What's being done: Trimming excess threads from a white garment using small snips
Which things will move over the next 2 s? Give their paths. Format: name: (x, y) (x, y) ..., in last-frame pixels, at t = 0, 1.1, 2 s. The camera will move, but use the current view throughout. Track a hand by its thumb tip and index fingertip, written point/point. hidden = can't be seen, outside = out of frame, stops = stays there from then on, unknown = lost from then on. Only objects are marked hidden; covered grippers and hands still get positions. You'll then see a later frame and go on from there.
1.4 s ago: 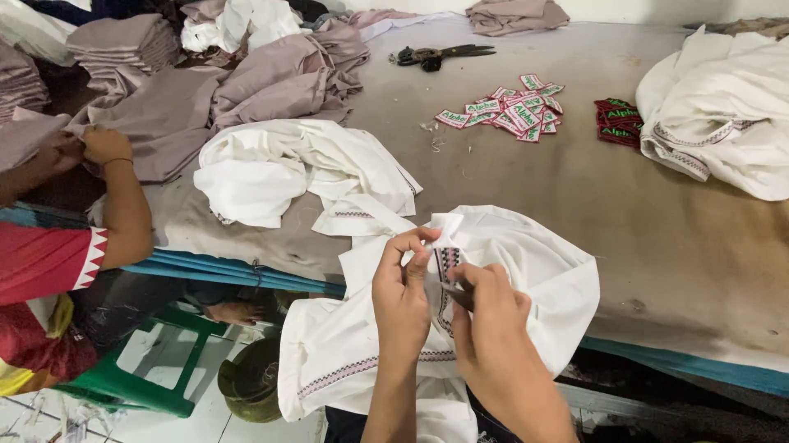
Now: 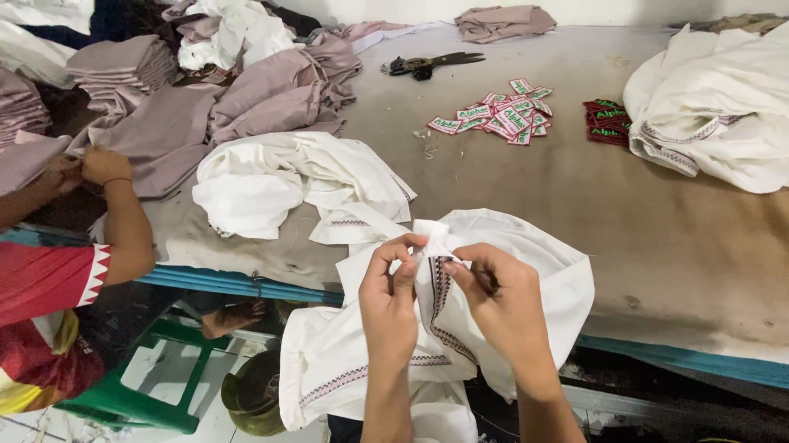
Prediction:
white garment with embroidered trim: (438, 310) (418, 316) (421, 314)
small thread snips: (483, 279) (517, 299) (523, 303)
left hand: (402, 255)/(410, 267) (435, 285)/(436, 279) (441, 278)/(444, 269)
right hand: (449, 267)/(451, 266) (463, 312)/(474, 292) (487, 295)/(497, 275)

